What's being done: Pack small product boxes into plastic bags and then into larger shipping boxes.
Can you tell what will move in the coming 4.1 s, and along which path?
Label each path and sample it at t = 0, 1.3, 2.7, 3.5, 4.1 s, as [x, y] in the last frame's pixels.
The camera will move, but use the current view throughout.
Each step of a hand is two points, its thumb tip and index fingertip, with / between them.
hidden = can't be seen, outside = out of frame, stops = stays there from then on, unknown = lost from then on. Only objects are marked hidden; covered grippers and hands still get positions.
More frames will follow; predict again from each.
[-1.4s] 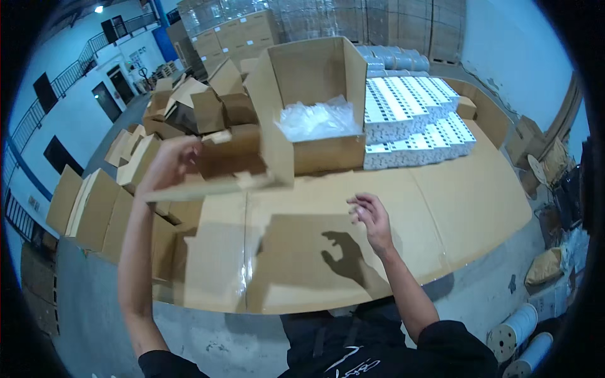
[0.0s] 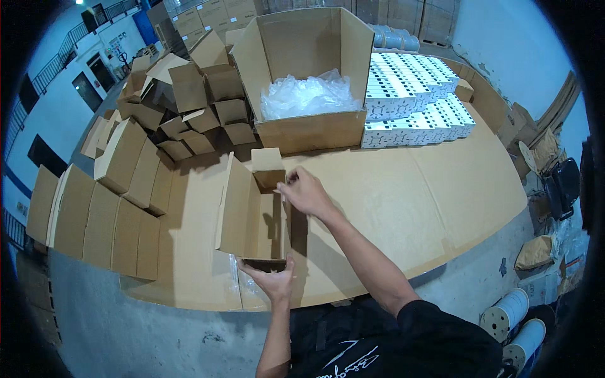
small open cardboard shipping box: [257, 213] [253, 175] stops
small white product box: hidden hidden [425, 101] [398, 125] [326, 167]
left hand: [292, 256]/[239, 252] [283, 214]/[235, 208] [330, 193]/[330, 181] [325, 185]/[325, 178] [315, 176]/[310, 168]
right hand: [283, 188]/[291, 186] [270, 148]/[278, 146] [425, 107]/[427, 91] [401, 137]/[401, 124] [341, 178]/[340, 171]

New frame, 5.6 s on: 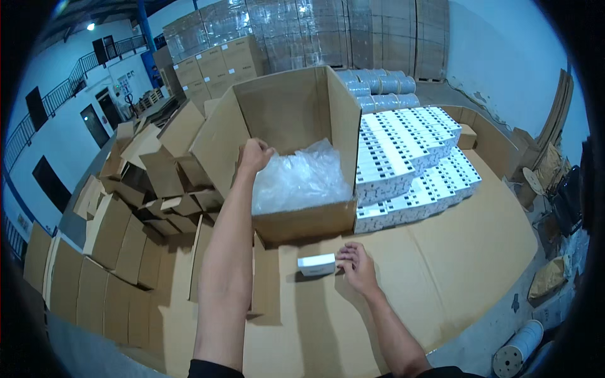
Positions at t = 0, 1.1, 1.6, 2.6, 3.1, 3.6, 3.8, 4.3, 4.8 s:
clear plastic bag: hidden [311, 251] [330, 302] [321, 298] [321, 297] [320, 295] [320, 296] [320, 294] [317, 292]
left hand: [276, 151]/[268, 149] [293, 250]/[294, 247] [319, 291]/[315, 287] [301, 279]/[294, 277] [299, 280]/[290, 276] [299, 277]/[297, 275] [295, 276]/[298, 276] stops
right hand: [346, 262]/[347, 246] [356, 262]/[356, 257] [326, 292]/[326, 285] [330, 281]/[330, 267] [329, 280]/[328, 271] [334, 278]/[331, 272] [335, 273]/[331, 269] stops

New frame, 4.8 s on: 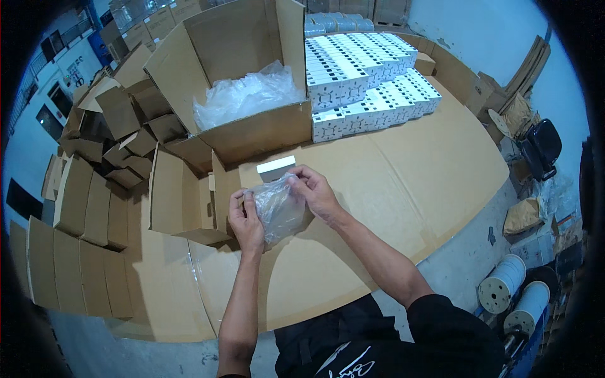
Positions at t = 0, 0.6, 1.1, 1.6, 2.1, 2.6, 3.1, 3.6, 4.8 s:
clear plastic bag: [278, 208] [288, 201] [279, 210] [285, 218] [283, 212] [286, 216] [282, 214] [278, 215] [283, 201]
left hand: [248, 194]/[251, 193] [262, 212]/[250, 192] [265, 207]/[271, 208] [251, 203]/[257, 206] [291, 217]/[274, 201] [294, 217]/[280, 205] [288, 214]/[272, 202] [287, 216]/[274, 203] [291, 222]/[277, 201]
right hand: [288, 181]/[286, 178] [301, 194]/[297, 197] [287, 205]/[288, 198] [299, 184]/[293, 194] [294, 192]/[297, 181] [292, 201]/[290, 191] [291, 209]/[292, 202] [284, 207]/[286, 200] [307, 148]/[298, 143]

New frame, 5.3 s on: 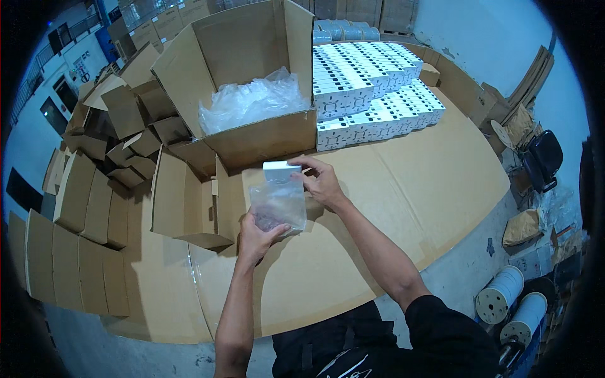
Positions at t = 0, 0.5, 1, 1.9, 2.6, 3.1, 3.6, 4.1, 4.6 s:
small white product box: [282, 173] [283, 156] [288, 179] [277, 178] [281, 199] stops
clear plastic bag: [279, 206] [280, 208] [284, 209] [280, 194] stops
left hand: [288, 227]/[274, 207] [290, 228]/[275, 206] [290, 228]/[273, 205] [270, 188]/[269, 184] [256, 185]/[264, 182] [273, 190]/[271, 185] [266, 188]/[259, 191] [266, 187]/[254, 183] [275, 197]/[270, 186]
right hand: [293, 177]/[290, 165] [303, 160]/[311, 157] [301, 167]/[308, 162] [288, 181]/[287, 176] [291, 172]/[283, 173] [289, 188]/[284, 182] [289, 184]/[292, 178] [291, 196]/[285, 185] [291, 194]/[288, 184]

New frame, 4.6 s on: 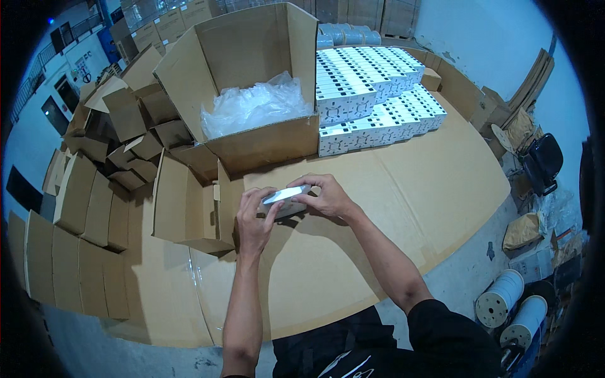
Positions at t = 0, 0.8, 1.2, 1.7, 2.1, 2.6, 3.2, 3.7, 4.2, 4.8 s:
small white product box: [285, 200] [249, 171] [199, 157] [201, 163] [206, 170] [201, 172] [206, 169] stops
clear plastic bag: [285, 200] [247, 172] [197, 158] [199, 163] [204, 169] [200, 169] [206, 166] stops
small white product box: hidden hidden hidden hidden hidden hidden [371, 106] [363, 109] [344, 138] [277, 174]
left hand: [277, 202]/[272, 191] [278, 262]/[256, 237] [273, 273]/[261, 256] [273, 271]/[262, 255] [273, 272]/[263, 258] [274, 265]/[267, 248] [285, 205]/[283, 192] [285, 205]/[283, 191] [278, 193]/[273, 184] [263, 186]/[259, 179]
right hand: [294, 199]/[290, 189] [273, 169]/[264, 157] [218, 153]/[212, 142] [216, 159]/[209, 149] [217, 163]/[215, 159] [217, 177]/[217, 161] [369, 115]/[368, 99] [370, 116]/[367, 96] [353, 148]/[352, 132] [296, 189]/[291, 176]

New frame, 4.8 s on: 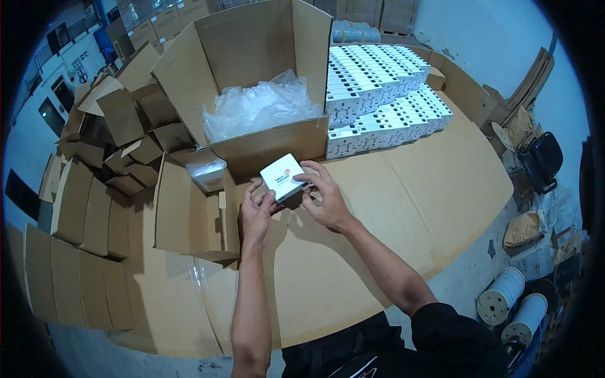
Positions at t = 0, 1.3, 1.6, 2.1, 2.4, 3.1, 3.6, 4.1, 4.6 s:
clear plastic bag: hidden hidden hidden hidden [229, 99] [226, 55] [296, 213] [295, 209] [289, 215]
left hand: [270, 189]/[265, 182] [279, 197]/[264, 181] [260, 155]/[253, 151] [227, 94]/[220, 91] [223, 97]/[217, 92] [209, 53]/[209, 56] [279, 207]/[282, 209] [295, 210]/[282, 196] [262, 202]/[264, 204]
right hand: [305, 193]/[300, 179] [310, 199]/[309, 171] [324, 194]/[312, 168] [321, 192]/[308, 169] [320, 194]/[308, 170] [317, 194]/[304, 171] [325, 182]/[321, 181] [302, 201]/[309, 206] [304, 205]/[309, 207]

